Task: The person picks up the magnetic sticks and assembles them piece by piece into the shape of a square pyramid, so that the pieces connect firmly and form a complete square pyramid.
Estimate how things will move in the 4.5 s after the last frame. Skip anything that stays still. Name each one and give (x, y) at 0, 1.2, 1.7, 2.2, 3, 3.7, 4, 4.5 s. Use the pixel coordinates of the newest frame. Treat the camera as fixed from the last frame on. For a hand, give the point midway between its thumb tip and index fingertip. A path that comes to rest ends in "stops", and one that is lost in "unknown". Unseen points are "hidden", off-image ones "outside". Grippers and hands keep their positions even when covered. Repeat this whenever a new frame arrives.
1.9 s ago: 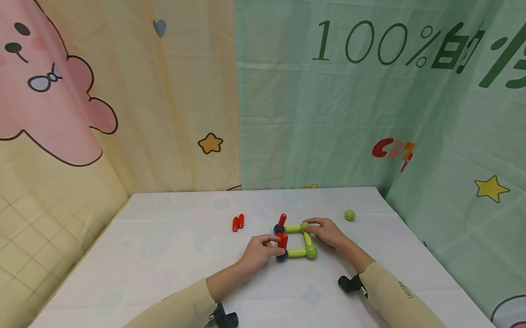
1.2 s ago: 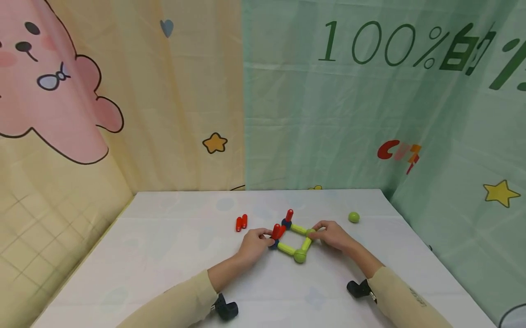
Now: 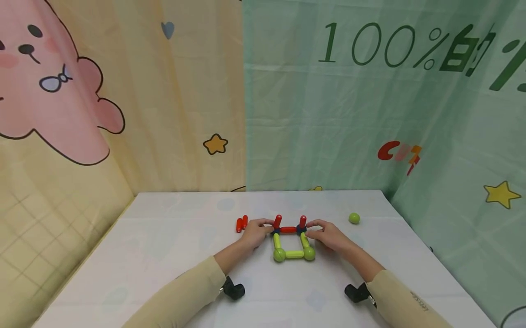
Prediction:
red magnetic stick: (245, 221) (244, 222) (248, 221) (254, 228) (260, 228) (262, 225) (261, 225) (266, 230)
left hand: (272, 227) (247, 221) (247, 223) (251, 228) (259, 233) (260, 228) (260, 228) (265, 230)

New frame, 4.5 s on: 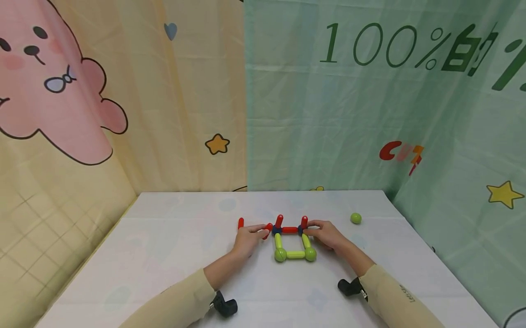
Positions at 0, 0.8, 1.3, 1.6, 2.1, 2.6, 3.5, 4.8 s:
red magnetic stick: (268, 230) (282, 240) (282, 243) (281, 243) (281, 244) (272, 235) (274, 221) (278, 220)
left hand: (266, 230) (281, 238) (280, 242) (279, 243) (280, 253) (270, 242) (270, 227) (274, 226)
right hand: (303, 230) (303, 230) (303, 231) (303, 230) (303, 230) (305, 236) (306, 251) (302, 229)

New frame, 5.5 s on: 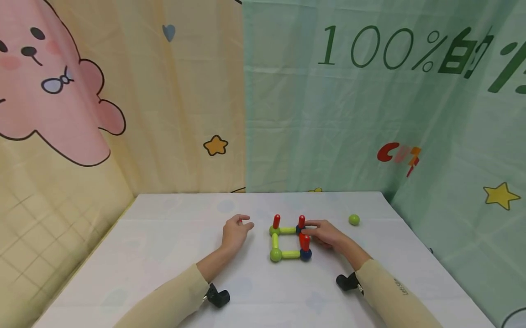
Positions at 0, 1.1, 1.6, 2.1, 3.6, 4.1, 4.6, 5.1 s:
red magnetic stick: hidden (240, 223) (244, 225) (247, 225) (274, 243) (275, 243) (277, 242) (279, 241)
left hand: (249, 222) (239, 227) (241, 230) (245, 229) (273, 242) (274, 244) (277, 243) (279, 242)
right hand: (300, 230) (300, 230) (300, 230) (300, 230) (300, 230) (309, 240) (303, 247) (297, 243)

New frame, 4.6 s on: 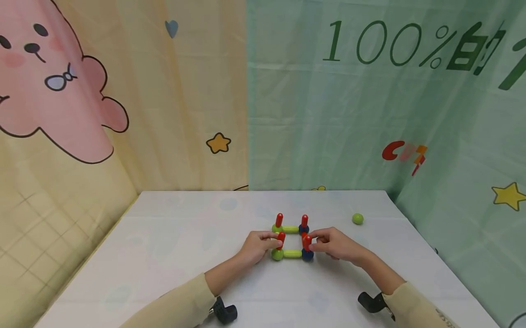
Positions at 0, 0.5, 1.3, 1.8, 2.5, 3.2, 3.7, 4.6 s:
left hand: (280, 242) (282, 240) (284, 240) (275, 223) (281, 224) (282, 227) (282, 229) (283, 239)
right hand: (306, 246) (300, 242) (298, 242) (307, 223) (301, 224) (297, 228) (296, 230) (299, 244)

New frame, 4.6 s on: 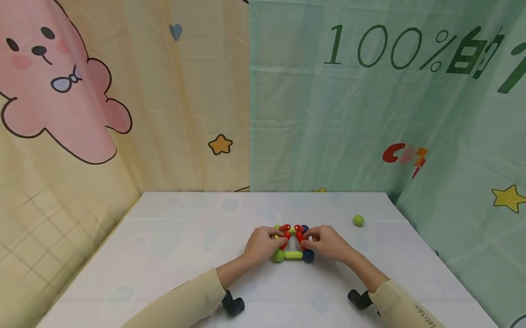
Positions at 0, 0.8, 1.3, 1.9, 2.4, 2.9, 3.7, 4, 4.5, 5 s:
green magnetic ball: (358, 220) (358, 220) (358, 220) (358, 220) (358, 221) (359, 220) (348, 219) (339, 217) (321, 217) (303, 222)
left hand: (285, 240) (278, 239) (279, 253) stops
right hand: (300, 245) (304, 239) (331, 221) (355, 212) (359, 217) (359, 221) (348, 218) (338, 216) (319, 218) (300, 222)

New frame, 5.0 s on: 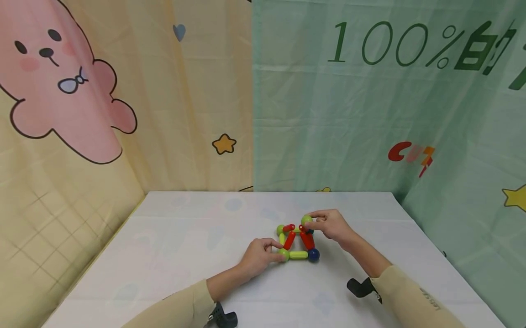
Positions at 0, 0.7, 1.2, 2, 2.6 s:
green magnetic ball: (307, 221) (299, 226) stops
left hand: (284, 255) (284, 255) (284, 249) (286, 235) (289, 231)
right hand: (304, 221) (296, 227) stops

